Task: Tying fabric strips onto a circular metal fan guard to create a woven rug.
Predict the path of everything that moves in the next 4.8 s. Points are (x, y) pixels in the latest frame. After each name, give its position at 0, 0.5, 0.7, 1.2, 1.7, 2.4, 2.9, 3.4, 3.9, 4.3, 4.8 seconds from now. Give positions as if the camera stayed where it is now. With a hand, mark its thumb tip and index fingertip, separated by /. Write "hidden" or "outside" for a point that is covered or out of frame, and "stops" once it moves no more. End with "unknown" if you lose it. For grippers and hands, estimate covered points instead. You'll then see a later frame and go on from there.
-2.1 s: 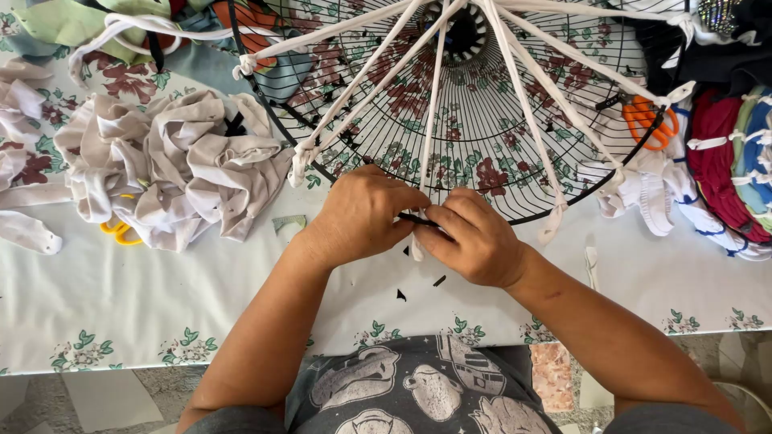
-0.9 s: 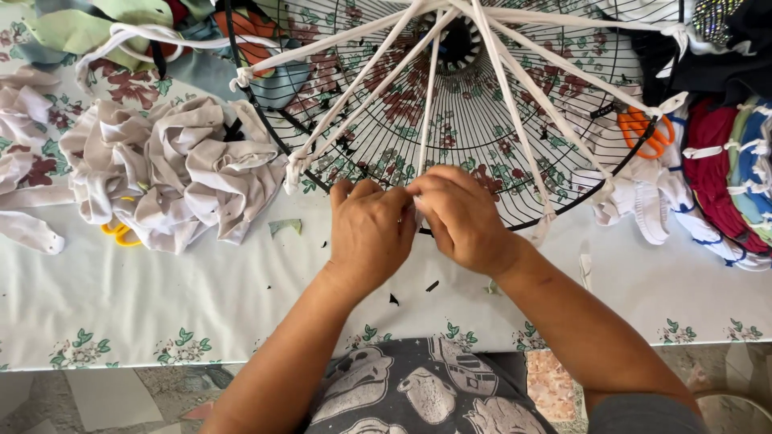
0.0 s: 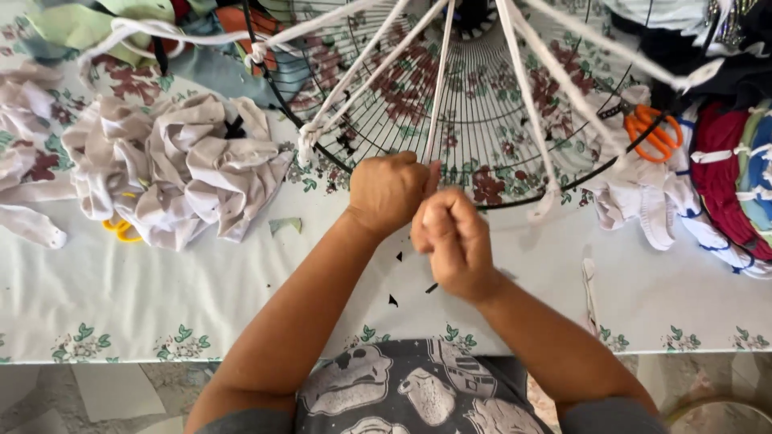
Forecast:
white fabric strip: (439, 102) (429, 98) (427, 99) (432, 98) (445, 96) (452, 89) (452, 87) (443, 98) stops
left hand: (439, 167)/(413, 187) (421, 169)/(403, 184) (420, 166)/(404, 182) (421, 164)/(402, 174) (433, 175)/(419, 180) (420, 174)/(425, 167) (419, 177)/(422, 167) (421, 180)/(413, 182) (422, 177)/(425, 182) (435, 169)/(422, 182) (431, 153)/(425, 154)
right hand: (433, 213)/(431, 224) (445, 215)/(445, 234) (453, 224)/(456, 244) (442, 214)/(444, 231) (455, 195)/(451, 197) (427, 151)/(431, 145) (435, 183)/(429, 131) (429, 184)/(435, 162) (429, 194)/(422, 184) (429, 188)/(433, 182) (421, 217)/(426, 214)

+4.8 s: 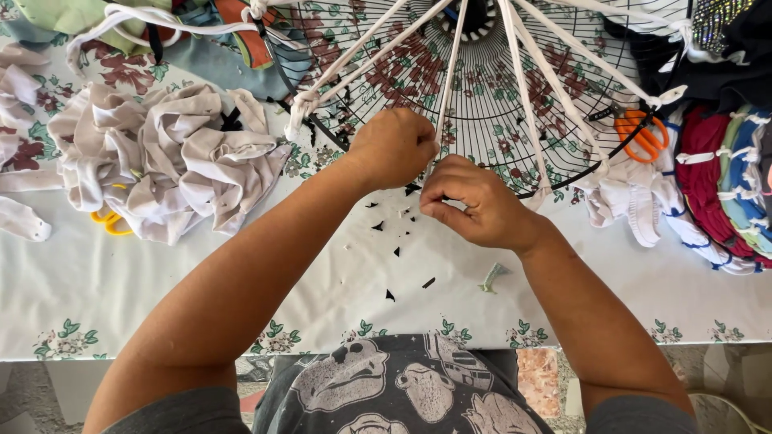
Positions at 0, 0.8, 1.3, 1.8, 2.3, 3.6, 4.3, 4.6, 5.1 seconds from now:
white fabric strip: (448, 87) (396, 74) stops
left hand: (433, 147)/(426, 148) (466, 193)/(456, 191) (465, 194)/(467, 164) (462, 189)/(464, 160) (459, 196)/(461, 167) (463, 176)/(462, 176) (455, 178)/(445, 174) (453, 180)/(440, 169) (440, 178)/(434, 171)
right hand: (423, 212)/(428, 209) (482, 198)/(483, 180) (480, 201)/(486, 173) (479, 202)/(490, 160) (467, 205)/(465, 189) (471, 196)/(478, 180) (480, 186)/(478, 184) (488, 198)/(479, 197) (445, 226)/(458, 207)

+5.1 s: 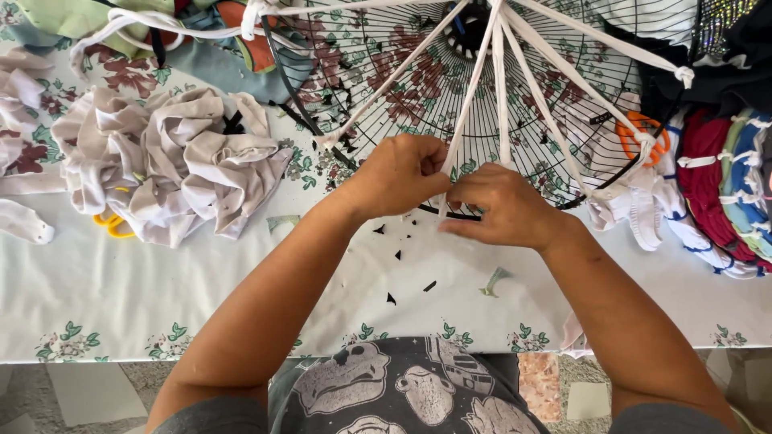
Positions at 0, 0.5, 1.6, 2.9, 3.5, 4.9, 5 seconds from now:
white fabric strip: (467, 102) (463, 106) (459, 108) (458, 107) (450, 104) stops
left hand: (440, 182)/(434, 175) (432, 193)/(434, 179) (423, 211)/(419, 198) (414, 213)/(422, 187) (425, 194)/(413, 185) (413, 195)/(404, 192) (416, 197)/(409, 190)
right hand: (444, 230)/(458, 211) (444, 228)/(451, 194) (428, 218)/(440, 218) (433, 223)/(427, 185) (438, 203)/(434, 188) (419, 205)/(425, 139) (422, 207)/(428, 146)

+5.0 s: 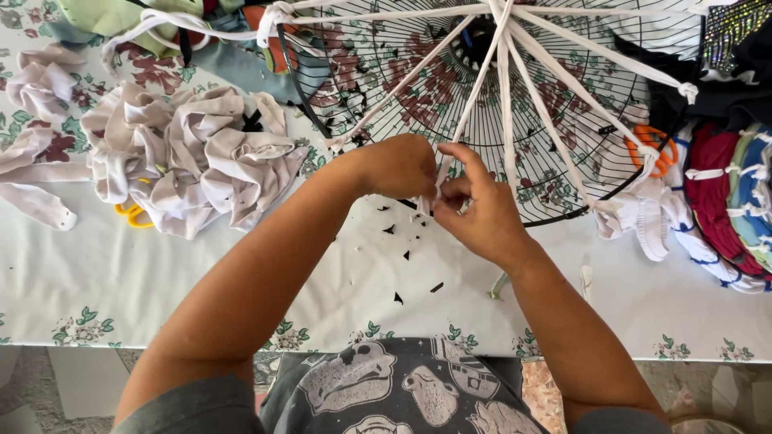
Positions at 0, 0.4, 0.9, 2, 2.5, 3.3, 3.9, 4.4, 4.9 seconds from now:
white fabric strip: (468, 108) (474, 110) (466, 106) (475, 134) hidden hidden hidden hidden hidden
left hand: (427, 197)/(421, 190) (450, 191)/(441, 199) (455, 161)/(442, 172) (398, 97)/(394, 97) (469, 82)/(472, 100) (475, 61)/(475, 51) (479, 69)/(482, 58) (484, 93)/(480, 83) (472, 104)/(472, 83)
right hand: (434, 207)/(443, 147) (444, 208)/(440, 198) (463, 205)/(456, 197) (478, 177)/(495, 169) (487, 112)/(474, 104) (467, 131)/(460, 116) (478, 119)/(469, 113) (487, 53)/(487, 68) (475, 64)/(474, 77)

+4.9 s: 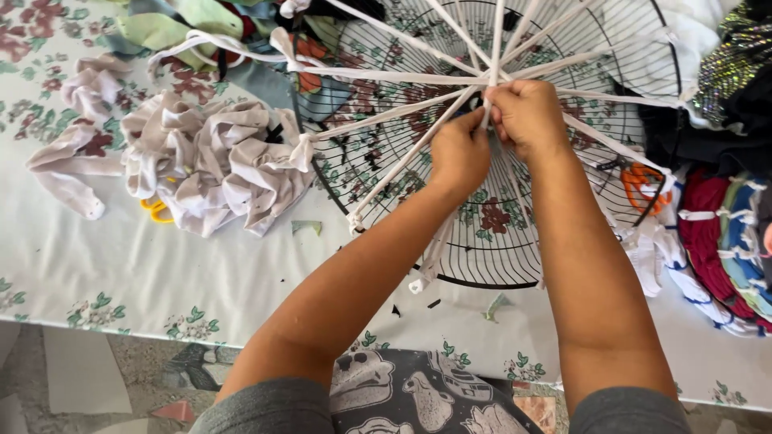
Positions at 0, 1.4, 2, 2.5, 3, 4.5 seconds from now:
long wide white fabric strip: hidden hidden hidden (272, 129) (341, 121) (352, 137)
left hand: (482, 127)/(483, 108) (487, 147)/(492, 124) (348, 108)/(339, 114) (304, 122)/(307, 126) (453, 67)/(457, 60) (473, 94)/(473, 89)
right hand: (487, 90)/(485, 102) (491, 87)/(489, 94) (506, 85)/(506, 94) (506, 82)/(505, 90) (502, 87)/(500, 92) (503, 98)/(488, 96)

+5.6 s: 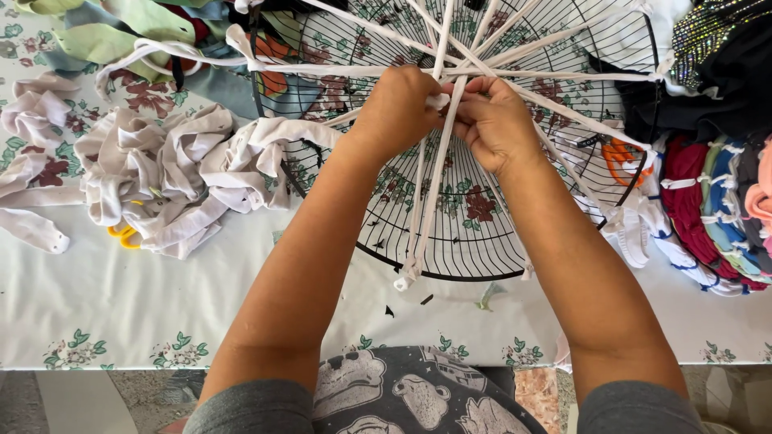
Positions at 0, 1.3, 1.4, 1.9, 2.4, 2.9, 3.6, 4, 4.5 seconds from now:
long wide white fabric strip: (314, 131) (311, 134) (311, 136) (310, 140) (310, 147) (311, 148) (312, 158) (313, 148) (315, 143)
left hand: (439, 110)/(436, 94) (440, 99)/(435, 87) (436, 93)/(432, 84) (432, 96)/(430, 92) (435, 113)/(434, 114) (437, 107)/(438, 115) (442, 107)/(452, 115) (449, 132)/(450, 113) (442, 110)/(435, 104)
right hand: (459, 95)/(468, 87) (452, 97)/(448, 100) (452, 100)/(449, 101) (445, 112)/(447, 116) (453, 131)/(443, 125) (459, 133)/(455, 135) (454, 119)/(450, 123) (467, 109)/(465, 119) (469, 99)/(457, 114)

